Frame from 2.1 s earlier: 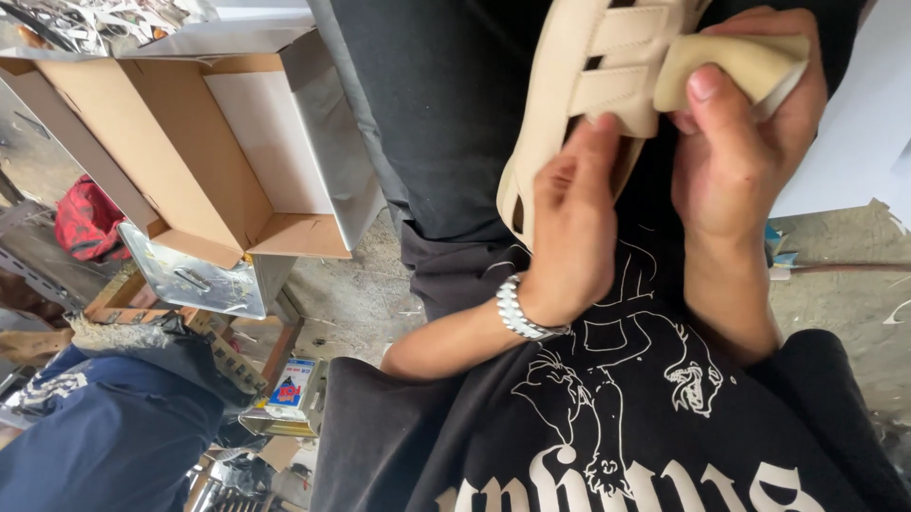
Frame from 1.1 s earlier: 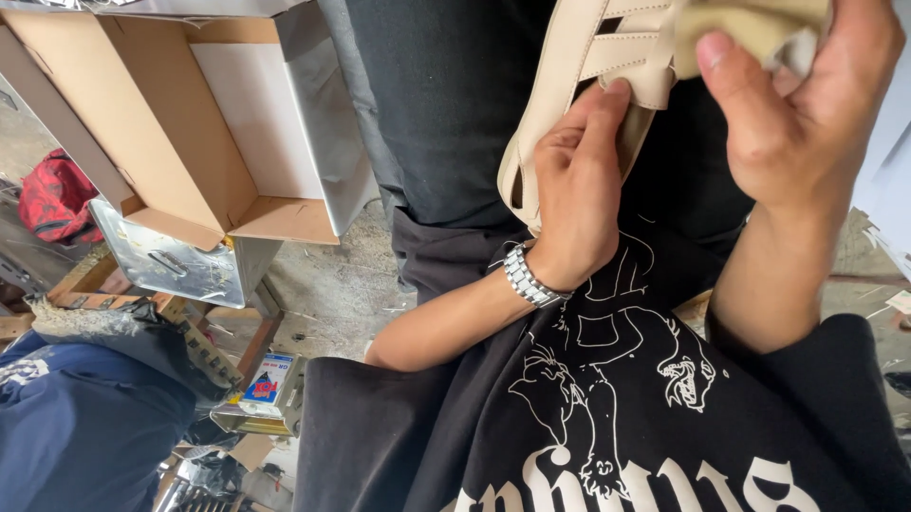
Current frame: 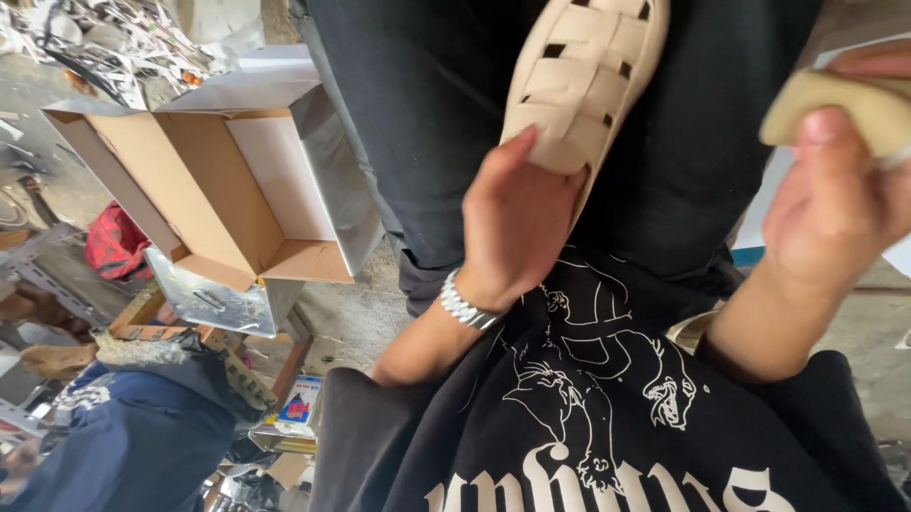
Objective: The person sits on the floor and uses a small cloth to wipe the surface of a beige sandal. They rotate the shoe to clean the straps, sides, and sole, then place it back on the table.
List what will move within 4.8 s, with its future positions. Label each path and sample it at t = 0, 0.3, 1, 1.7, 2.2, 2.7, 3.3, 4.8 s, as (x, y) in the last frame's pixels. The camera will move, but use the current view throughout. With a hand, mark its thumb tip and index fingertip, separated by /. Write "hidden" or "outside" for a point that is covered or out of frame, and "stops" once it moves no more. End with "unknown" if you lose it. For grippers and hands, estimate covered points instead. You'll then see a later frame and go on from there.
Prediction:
beige sandal: (572, 102) (587, 147) (578, 126) (586, 129) (590, 128) (588, 122) (594, 133) (600, 139)
small folded tan cloth: (843, 108) (757, 176) (635, 208) (654, 198) (632, 207) (659, 184) (673, 198) (640, 212)
left hand: (535, 133)/(567, 89) (476, 155)/(572, 130) (475, 146)/(571, 107) (478, 143)/(575, 110) (496, 144)/(586, 117) (523, 159)/(580, 114) (509, 165)/(590, 126) (515, 199)/(582, 142)
right hand: (821, 116)/(847, 69) (706, 166)/(748, 128) (604, 198)/(619, 186) (619, 176)/(638, 169) (611, 180)/(631, 191) (621, 161)/(646, 169) (635, 175)/(654, 174) (615, 170)/(620, 178)

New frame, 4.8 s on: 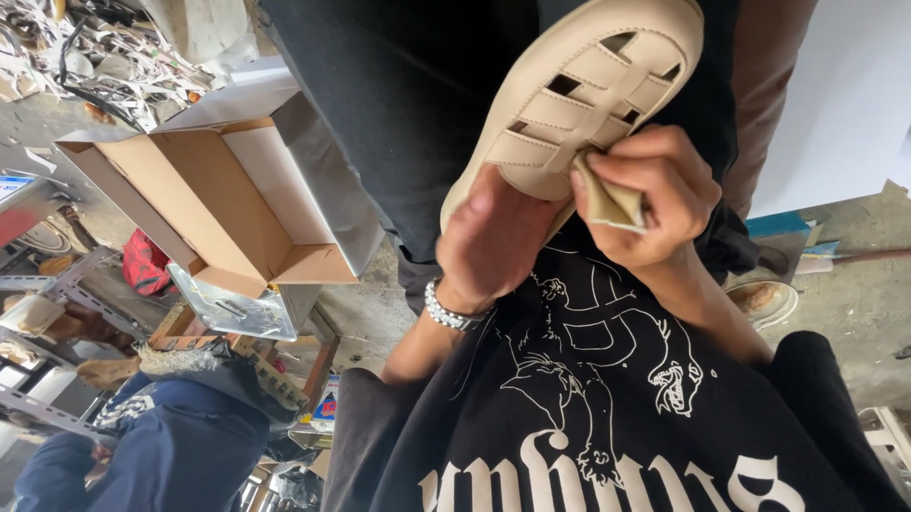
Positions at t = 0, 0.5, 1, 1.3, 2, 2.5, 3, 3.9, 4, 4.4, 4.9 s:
beige sandal: (561, 125) (559, 115) (560, 114) (562, 121) (559, 133) (563, 148) (563, 152) (501, 140) (499, 136) (472, 152) (473, 157)
small folded tan cloth: (609, 196) (724, 162) (793, 145) (644, 168) (612, 188) (587, 228) (666, 170) (750, 152) (688, 197) (602, 183) (590, 171)
left hand: (481, 194)/(544, 129) (437, 153)/(538, 98) (572, 241)/(581, 130) (621, 258)/(600, 139) (601, 268)/(590, 157) (617, 269)/(600, 229) (605, 221)/(602, 245) (581, 179)/(586, 191) (586, 178)/(599, 174) (559, 154)/(557, 177) (566, 159)/(549, 188)
right hand: (578, 156)/(587, 163) (689, 153)/(702, 136) (747, 146)/(794, 113) (604, 141)/(627, 123) (591, 196)/(604, 145) (567, 242)/(571, 179) (670, 141)/(666, 131) (689, 137)/(715, 111) (639, 177)/(658, 157) (581, 152)/(589, 145) (562, 135)/(575, 126)

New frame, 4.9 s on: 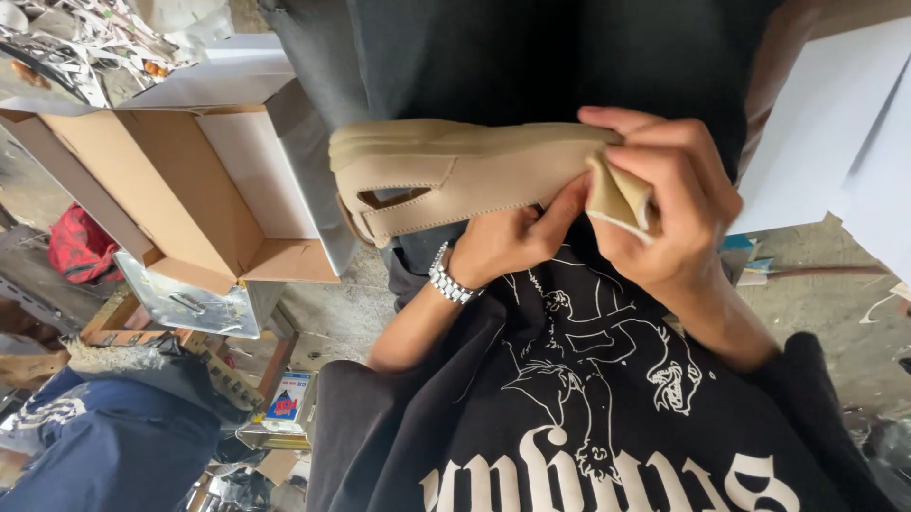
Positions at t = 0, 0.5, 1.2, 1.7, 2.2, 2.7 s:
beige sandal: (491, 171) (482, 165) (485, 167) (519, 181) (543, 214) (536, 218)
small folded tan cloth: (621, 198) (611, 198) (638, 188) (813, 112) (789, 137) (781, 110)
left hand: (587, 180)/(564, 206) (575, 179)/(550, 213) (586, 185)/(599, 165) (575, 221)/(585, 235) (558, 254)/(588, 247) (592, 240)/(561, 281)
right hand: (598, 161)/(608, 153) (568, 167)/(586, 160) (603, 149)/(627, 154) (807, 109)/(804, 66) (751, 131)/(773, 107) (750, 113)/(782, 69)

